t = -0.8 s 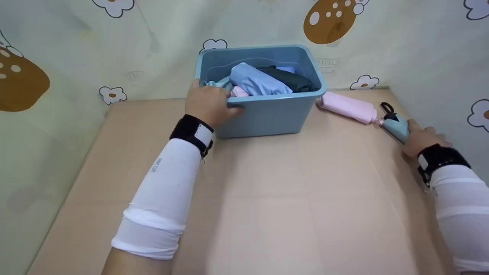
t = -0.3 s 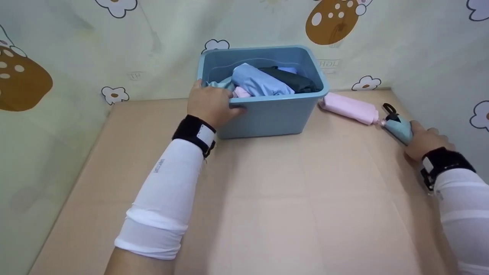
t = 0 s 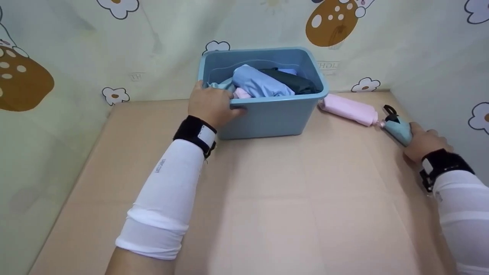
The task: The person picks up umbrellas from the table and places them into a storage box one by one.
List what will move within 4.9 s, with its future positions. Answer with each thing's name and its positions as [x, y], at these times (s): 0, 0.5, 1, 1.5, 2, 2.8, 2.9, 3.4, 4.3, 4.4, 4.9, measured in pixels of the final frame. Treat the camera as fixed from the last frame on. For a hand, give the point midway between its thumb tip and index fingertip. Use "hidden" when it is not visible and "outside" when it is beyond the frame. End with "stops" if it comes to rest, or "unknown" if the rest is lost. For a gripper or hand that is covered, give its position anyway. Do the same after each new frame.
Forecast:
teal folded umbrella with black strap: [402, 132] [403, 130] [399, 102] [363, 73] [317, 57] [271, 72] [270, 72] [266, 72] [267, 71] [267, 71] [272, 72]
right hand: [406, 138] [408, 136] [403, 109] [367, 79] [322, 65] [275, 76] [275, 76] [268, 74] [267, 77] [268, 76] [277, 74]

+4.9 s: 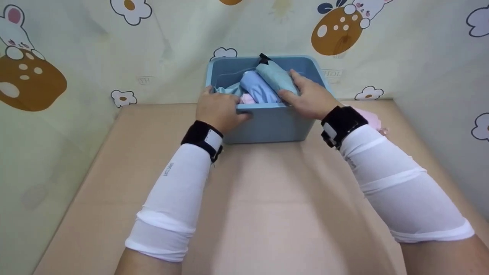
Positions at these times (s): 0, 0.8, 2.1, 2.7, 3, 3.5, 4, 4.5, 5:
pink folded umbrella: [367, 118] [367, 118] [350, 115] [348, 116] [347, 118] [347, 120] [355, 94] [326, 72] [297, 68]
right hand: [283, 81] [358, 83] [352, 120] [352, 125] [356, 129] [354, 132] [359, 104] [335, 78] [310, 71]

